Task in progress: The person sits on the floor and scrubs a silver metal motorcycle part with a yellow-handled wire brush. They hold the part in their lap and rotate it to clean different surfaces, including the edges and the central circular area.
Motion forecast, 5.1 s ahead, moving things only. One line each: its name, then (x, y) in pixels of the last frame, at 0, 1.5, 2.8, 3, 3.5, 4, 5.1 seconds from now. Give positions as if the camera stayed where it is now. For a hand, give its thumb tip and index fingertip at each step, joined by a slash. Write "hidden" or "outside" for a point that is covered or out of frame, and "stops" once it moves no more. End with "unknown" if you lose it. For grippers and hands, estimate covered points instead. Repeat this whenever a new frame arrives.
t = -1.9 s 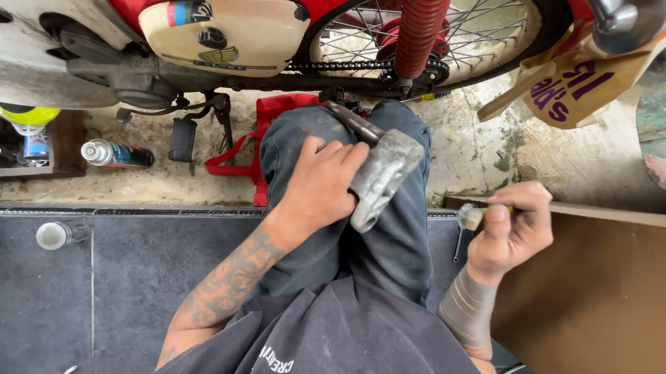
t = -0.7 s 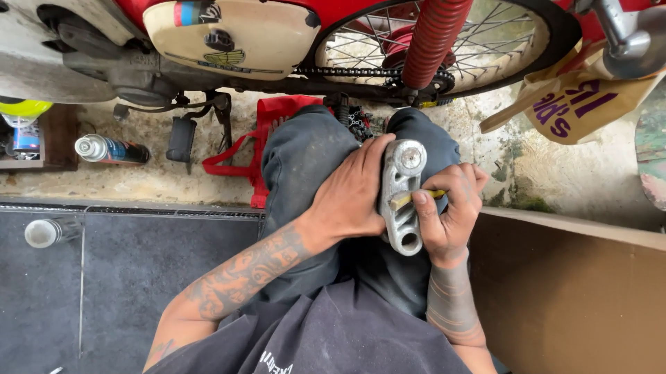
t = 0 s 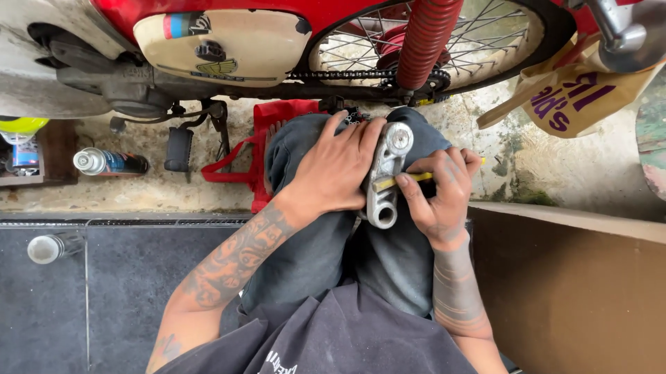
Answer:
silver metal motorcycle part: (388, 172) (377, 180) (380, 176) (375, 175) (372, 174) (372, 176) (379, 176)
yellow-handled wire brush: (421, 177) (428, 118) (453, 108) (416, 151) (405, 161) (411, 151) (435, 160)
left hand: (352, 189)/(383, 117) (380, 198)/(388, 121) (366, 200)/(386, 121) stops
right hand: (395, 173)/(410, 171) (385, 140)/(407, 149) (414, 123)/(432, 136) (377, 174)/(400, 180) (368, 190)/(394, 187) (373, 176)/(396, 179) (400, 171)/(423, 179)

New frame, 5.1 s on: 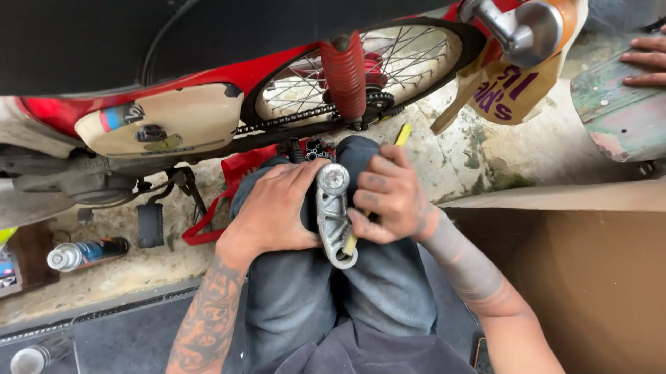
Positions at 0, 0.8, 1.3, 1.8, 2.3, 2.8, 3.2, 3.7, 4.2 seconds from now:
yellow-handled wire brush: (376, 191) (353, 190) (360, 180) (352, 188) (352, 187) (364, 167) (368, 150) (356, 183) (341, 201)
right hand: (344, 211)/(372, 211) (312, 216)/(340, 219) (314, 208)/(346, 210) (310, 216)/(345, 218) (314, 228)/(341, 222) (328, 189)/(351, 195) (338, 168)/(360, 178) (333, 145)/(366, 155) (305, 234)/(333, 229)

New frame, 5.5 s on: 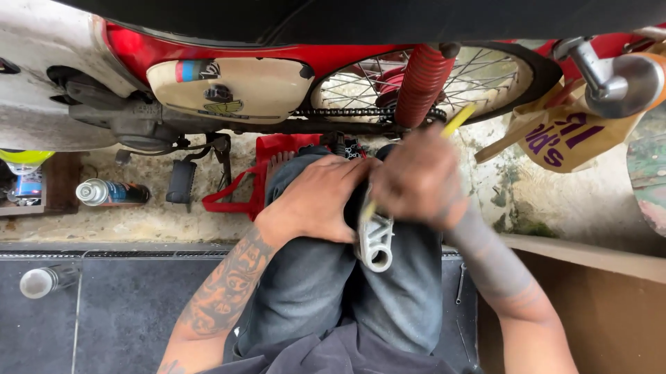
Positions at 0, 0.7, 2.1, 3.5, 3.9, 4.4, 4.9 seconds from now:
yellow-handled wire brush: (417, 161) (429, 170) (452, 187) (418, 180) (449, 168) (446, 170) (445, 183)
left hand: (362, 238)/(378, 169) (361, 242)/(382, 160) (359, 239)/(379, 158) (358, 239)/(380, 160) (345, 218)/(379, 156) (395, 147)/(407, 168) (398, 147)/(398, 177)
right hand: (376, 167)/(398, 183) (394, 173)/(414, 192) (488, 177)/(435, 184) (374, 203)/(393, 203) (408, 179)/(423, 184) (412, 177)/(424, 176) (404, 196)/(421, 192)

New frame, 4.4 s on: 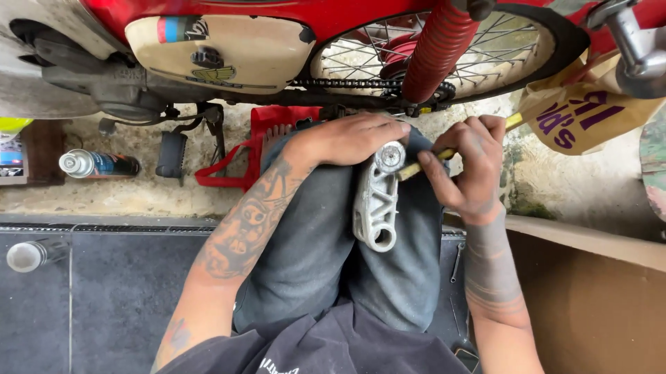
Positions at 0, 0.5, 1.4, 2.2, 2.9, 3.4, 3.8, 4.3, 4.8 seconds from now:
yellow-handled wire brush: (458, 149) (456, 163) (420, 171) (423, 162) (449, 117) (442, 117) (426, 148) (450, 134) (463, 120)
left hand: (402, 121)/(413, 145) (406, 121)/(403, 154) (402, 241)/(351, 169) (374, 193)/(361, 146) (361, 194)/(366, 125) (357, 189)/(370, 133) (364, 186)/(372, 135) (351, 189)/(370, 133) (348, 188)/(372, 133)
right hand: (421, 156)/(433, 155) (411, 177)/(429, 172) (380, 190)/(394, 185) (378, 182)/(395, 182) (410, 127)/(423, 128) (401, 130)/(414, 131) (375, 174)/(394, 177) (409, 148)/(415, 155) (423, 127)/(437, 135)

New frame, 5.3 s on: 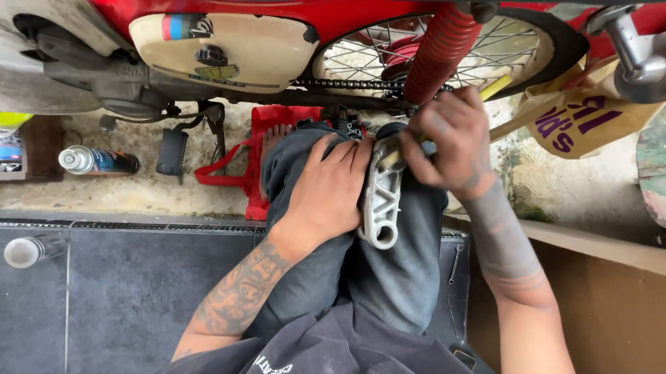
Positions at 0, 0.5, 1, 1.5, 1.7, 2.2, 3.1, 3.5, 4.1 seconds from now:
yellow-handled wire brush: (445, 122) (415, 190) (420, 202) (437, 183) (453, 168) (453, 154) (435, 156) (438, 131) (453, 111)
right hand: (398, 132)/(414, 136) (376, 221)/(388, 220) (379, 232)/(394, 233) (397, 215)/(406, 216) (413, 184)/(424, 188) (413, 170)/(428, 168) (393, 178)/(401, 181) (400, 147)/(411, 154) (407, 115)/(424, 121)

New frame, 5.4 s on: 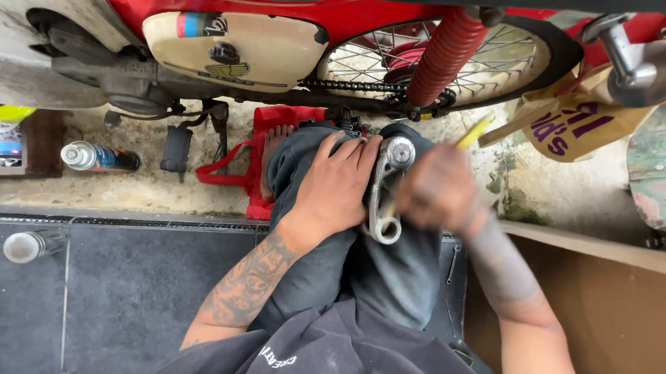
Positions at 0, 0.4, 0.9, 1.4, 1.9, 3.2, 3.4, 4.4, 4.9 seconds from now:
yellow-handled wire brush: (437, 166) (442, 185) (461, 164) (461, 137) (454, 132) (411, 179) (458, 131) (410, 171) (417, 175)
right hand: (399, 179)/(411, 193) (412, 182)/(424, 188) (421, 166)/(436, 174) (428, 135)/(439, 146) (420, 134)/(431, 147) (368, 201)/(386, 204) (417, 133)/(434, 147) (373, 182)/(391, 201) (376, 191)/(389, 203)

